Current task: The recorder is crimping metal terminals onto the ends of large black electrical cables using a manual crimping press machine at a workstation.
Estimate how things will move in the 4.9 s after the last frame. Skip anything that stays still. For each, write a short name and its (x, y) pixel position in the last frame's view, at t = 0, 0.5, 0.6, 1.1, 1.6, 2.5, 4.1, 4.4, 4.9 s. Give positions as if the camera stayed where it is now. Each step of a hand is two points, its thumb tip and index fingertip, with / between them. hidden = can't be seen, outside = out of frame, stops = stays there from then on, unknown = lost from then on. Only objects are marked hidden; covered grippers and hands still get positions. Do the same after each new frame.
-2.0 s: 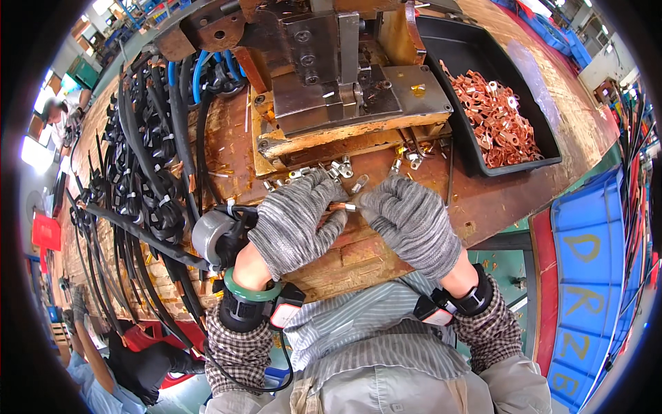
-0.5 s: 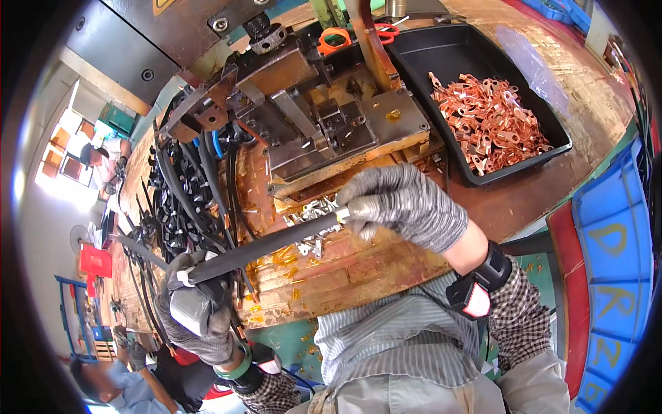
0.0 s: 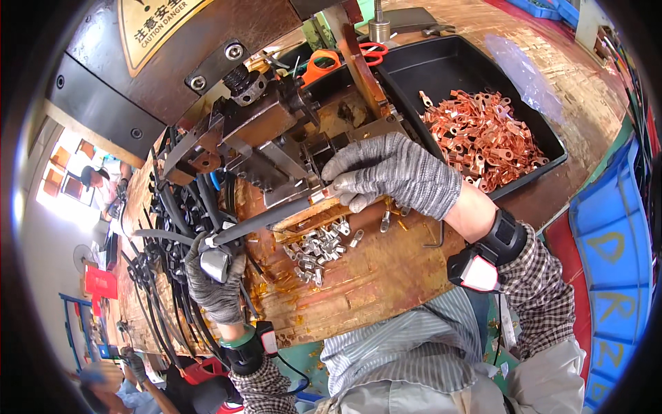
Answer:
black cable assembly with grey ring core: (215, 263) (219, 242) (221, 240) (223, 236) (223, 237) (221, 244) (519, 373) hidden hidden
silver terminal lug: (330, 191) (318, 180) (316, 177) (316, 165) (315, 164) (320, 170) hidden hidden hidden
left hand: (242, 257)/(204, 241) (242, 240)/(205, 228) (244, 239)/(209, 226) (243, 237)/(212, 229) (242, 239)/(212, 229) (243, 238)/(212, 229) (323, 345)/(312, 337) (272, 314)/(259, 292) (270, 301)/(263, 280)
right hand: (342, 184)/(329, 176) (329, 172)/(324, 165) (327, 170)/(322, 163) (325, 160)/(324, 156) (325, 160)/(322, 154) (390, 64)/(387, 75) (602, 369)/(597, 326) unknown

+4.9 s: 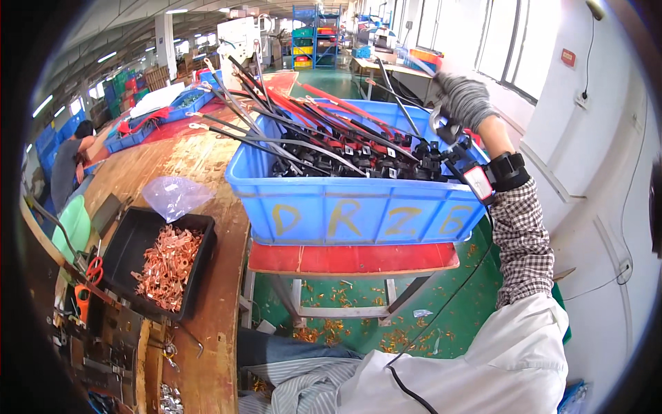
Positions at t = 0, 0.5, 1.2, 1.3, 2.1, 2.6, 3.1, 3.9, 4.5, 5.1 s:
black cable assembly with grey ring core: (447, 124) (393, 165) hidden hidden hidden hidden hidden hidden hidden hidden
right hand: (433, 87)/(441, 85) (388, 167)/(389, 163) (342, 146)/(342, 146) (310, 216)/(313, 210) outside outside outside (220, 350)/(231, 339) (217, 354)/(228, 346) (208, 370)/(212, 367)

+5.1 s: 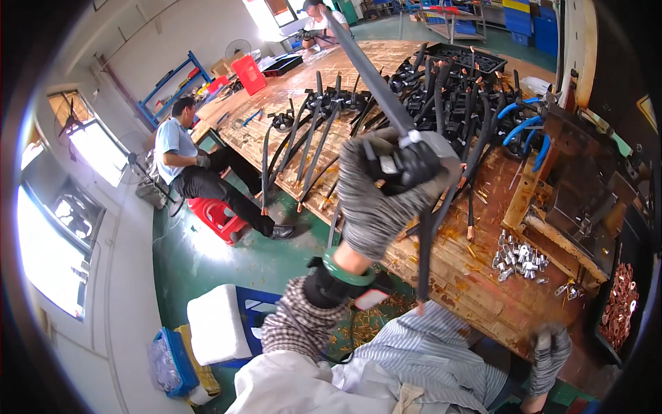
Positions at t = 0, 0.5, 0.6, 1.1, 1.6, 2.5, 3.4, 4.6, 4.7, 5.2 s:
black cable assembly with ring core and bracket: (416, 166) (471, 223) (466, 223) (471, 231) (474, 239) (482, 241) (490, 244) (487, 249) (497, 254) (499, 262)
silver terminal lug: (542, 282) (542, 282) (542, 282) (542, 282) (542, 282) (537, 287) (535, 313) (532, 321) (531, 320) (519, 298)
left hand: (445, 182)/(391, 145) (499, 234)/(458, 205) (495, 236)/(461, 206) (509, 307)/(526, 270) (494, 316)/(503, 304) (517, 309)/(522, 301) (521, 310)/(525, 302) (511, 316)/(519, 305) (511, 315)/(518, 303) (426, 199)/(426, 190)
right hand: (545, 334)/(542, 334) (476, 334)/(491, 317) (495, 326)/(505, 324) (492, 324)/(496, 315) (498, 331)/(505, 320) (536, 295)/(542, 281) (528, 324)/(533, 315) (523, 326)/(523, 315) (523, 324)/(522, 315) (522, 309)/(523, 298)

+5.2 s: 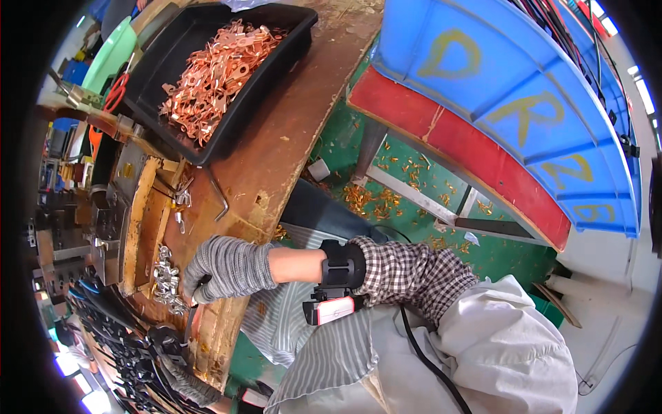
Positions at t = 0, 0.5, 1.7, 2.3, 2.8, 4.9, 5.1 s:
black cable assembly with ring core and bracket: (168, 343) (173, 360) (88, 342) (88, 334) (94, 328) (169, 372) (167, 395)
silver terminal lug: (194, 301) (207, 300) (107, 252) (107, 229) (127, 217) hidden hidden
left hand: (164, 361)/(159, 356) (139, 308)/(133, 295) (97, 345)/(85, 324) (94, 335)/(88, 311) (95, 336)/(90, 311) (192, 383)/(166, 367) (185, 397)/(166, 386)
right hand: (201, 302)/(194, 296) (213, 303)/(205, 293) (113, 231)/(113, 224) (105, 223)/(106, 219) (109, 222)/(111, 216) (181, 411)/(176, 401) (225, 321)/(212, 307)

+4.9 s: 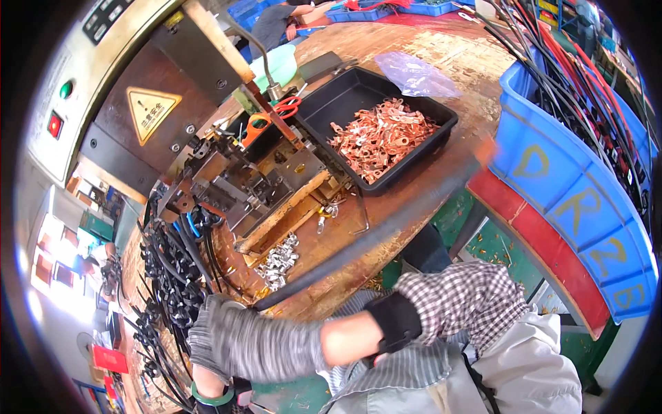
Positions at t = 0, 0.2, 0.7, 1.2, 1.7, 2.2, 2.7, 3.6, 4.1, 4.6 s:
black cable assembly with ring core and bracket: (243, 310) (219, 326) (213, 310) (196, 300) (192, 297) (194, 299) (195, 295) (195, 294) (179, 288) (174, 268)
copper ring terminal: hidden hidden hidden hidden hidden (378, 123) (335, 227) (319, 242) (269, 201) (264, 194)
left hand: (248, 333)/(234, 309) (226, 341)/(218, 322) (236, 326)/(226, 304) (327, 280)/(328, 269) (319, 254)/(321, 241) (314, 251)/(313, 237) (314, 254)/(307, 240) (304, 262)/(298, 251) (237, 240)/(239, 242) (223, 231)/(225, 230)
right hand: (234, 339)/(236, 330) (330, 294)/(326, 280) (350, 301)/(342, 287) (335, 278)/(339, 272) (379, 157)/(379, 148) (374, 122)/(377, 120) (342, 221)/(335, 218) (323, 238)/(319, 235) (275, 193)/(273, 191) (271, 181)/(266, 181)

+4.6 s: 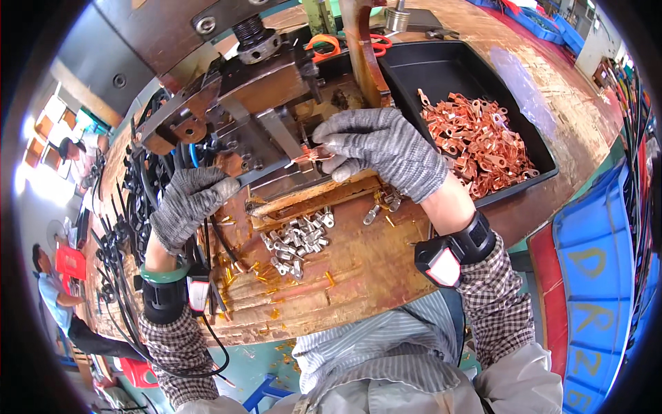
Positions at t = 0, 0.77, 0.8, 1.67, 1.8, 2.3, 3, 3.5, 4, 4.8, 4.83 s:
black cable assembly with ring core and bracket: (145, 236) (142, 234) (141, 234) (164, 275) (163, 283) (170, 300) (185, 284) (243, 338) (645, 261) (634, 317) (632, 320)
copper ring terminal: (311, 154) (307, 147) (306, 147) (326, 135) (319, 148) (414, 285) (429, 306) outside hidden hidden hidden
left hand: (230, 186)/(232, 181) (227, 190)/(229, 186) (227, 190)/(229, 187) (232, 257)/(224, 221) (229, 271)/(231, 241) (217, 305)/(206, 271) (195, 304)/(185, 286) (258, 346)/(242, 324) (285, 381)/(296, 326) (422, 288)/(421, 241) (431, 283)/(430, 236)
right hand: (331, 141)/(320, 136) (362, 101)/(358, 99) (370, 96)/(365, 95) (439, 160)/(431, 146) (407, 202)/(402, 191) (351, 283)/(342, 257) (344, 293)/(342, 273) (267, 353)/(254, 309) unknown

